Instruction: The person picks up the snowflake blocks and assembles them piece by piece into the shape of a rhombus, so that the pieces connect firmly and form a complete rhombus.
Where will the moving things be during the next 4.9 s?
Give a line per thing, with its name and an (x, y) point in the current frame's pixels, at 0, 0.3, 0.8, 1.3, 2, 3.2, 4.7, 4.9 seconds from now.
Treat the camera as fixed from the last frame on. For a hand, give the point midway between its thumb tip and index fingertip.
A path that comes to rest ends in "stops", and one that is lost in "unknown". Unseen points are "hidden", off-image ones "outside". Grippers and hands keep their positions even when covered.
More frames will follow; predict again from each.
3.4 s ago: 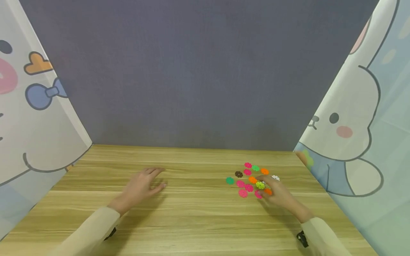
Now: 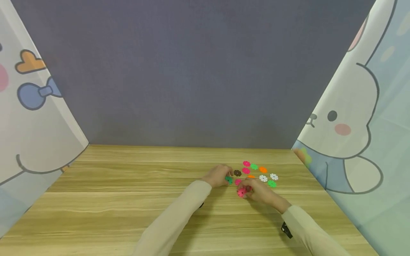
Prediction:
dark green snowflake block: (229, 179) (229, 180) (226, 179) (220, 177) (213, 177) (204, 177) (197, 179) (196, 180)
light pink snowflake block: (242, 192) (242, 191) (241, 185) (237, 179) (223, 176) (211, 177) (205, 179) (203, 180)
left hand: (232, 184) (231, 186) (228, 182) (223, 180) (215, 180) (205, 181) (199, 184) (198, 185)
right hand: (242, 198) (243, 194) (243, 187) (238, 179) (224, 177) (211, 178) (211, 180) (219, 181)

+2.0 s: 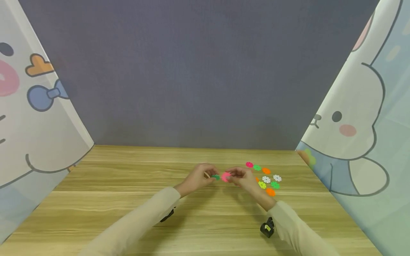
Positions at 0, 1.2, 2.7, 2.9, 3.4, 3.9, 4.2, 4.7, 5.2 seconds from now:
dark green snowflake block: (216, 177) (206, 178) (200, 179) (198, 180) stops
light pink snowflake block: (226, 177) (214, 178) (208, 180) (206, 181) stops
magenta snowflake block: (241, 183) (241, 183) (241, 183) (241, 183) (241, 183) (242, 184) (242, 183) (242, 183) (228, 179)
left hand: (218, 181) (208, 182) (202, 184) (200, 185) (197, 186) unknown
right hand: (227, 178) (214, 178) (213, 181) (221, 181) (240, 182) (243, 187) (243, 187) (244, 184) (229, 181)

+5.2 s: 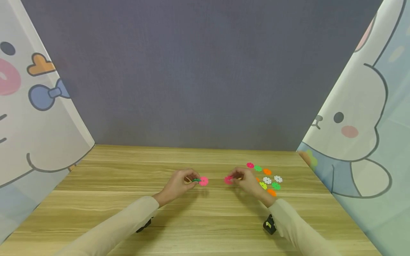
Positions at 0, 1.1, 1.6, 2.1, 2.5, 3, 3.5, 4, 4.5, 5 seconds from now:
magenta snowflake block: (229, 180) (212, 180) stops
right hand: (230, 182) (213, 183) (213, 183) (213, 183) (213, 184) (215, 183) (214, 183) stops

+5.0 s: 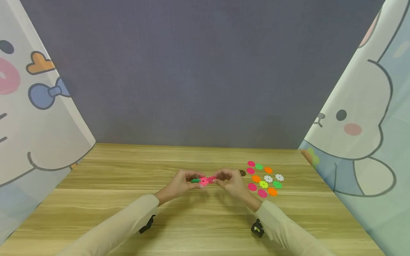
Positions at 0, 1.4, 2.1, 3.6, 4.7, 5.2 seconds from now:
magenta snowflake block: (252, 187) (252, 187) (252, 187) (252, 187) (237, 178) (218, 176)
right hand: (212, 183) (210, 184) (211, 184) (254, 191) (238, 178) (219, 177)

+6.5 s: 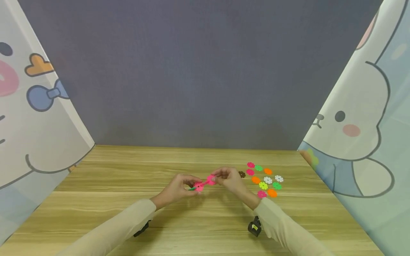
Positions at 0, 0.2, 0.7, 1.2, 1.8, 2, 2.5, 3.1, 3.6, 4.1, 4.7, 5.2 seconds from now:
magenta snowflake block: (211, 180) (210, 179) (209, 178) (208, 177) (207, 176) stops
brown snowflake block: (242, 174) (242, 174) (242, 174) (242, 174) (242, 174) (242, 174) (241, 174) (241, 174) (232, 171) (221, 173) (216, 172) (215, 174)
left hand: (200, 191) (200, 191) (198, 191) (196, 190) (195, 189) (195, 189) (196, 189) (195, 189) (197, 188) (198, 188) (200, 185) (201, 183)
right hand: (211, 181) (210, 181) (210, 179) (227, 176) (242, 175) (242, 177) (242, 177) (243, 175) (235, 172) (222, 175) (217, 175) (215, 176)

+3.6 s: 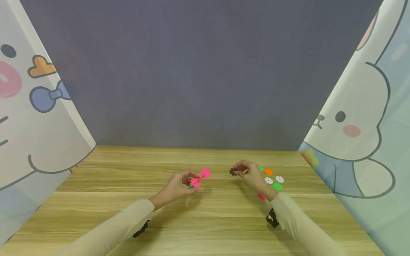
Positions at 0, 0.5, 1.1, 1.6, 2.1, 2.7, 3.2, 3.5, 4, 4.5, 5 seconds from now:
light pink snowflake block: (195, 183) (197, 183) (198, 183) (198, 185) hidden hidden hidden (193, 189) (191, 191) stops
magenta snowflake block: (201, 178) (202, 178) (202, 178) (202, 180) (196, 180) (194, 180) (194, 181) (195, 182) (193, 183) (190, 183) (189, 184)
magenta snowflake block: (206, 174) (207, 173) (207, 174) (207, 175) (204, 176) (204, 176) (203, 177) (204, 178) (201, 178) (198, 178) (197, 178)
brown snowflake block: (233, 171) (222, 173) (217, 173) (216, 174) (213, 176) (212, 176) (211, 177) (211, 177) (209, 178) (206, 178) (205, 177)
left hand: (197, 188) (199, 188) (201, 186) (202, 184) (203, 180) (203, 180) (203, 181) (202, 182) (200, 181) (197, 182) (197, 182)
right hand: (235, 173) (223, 176) (218, 175) (216, 177) (213, 179) (213, 180) (212, 181) (211, 180) (227, 180) (248, 182) (258, 182)

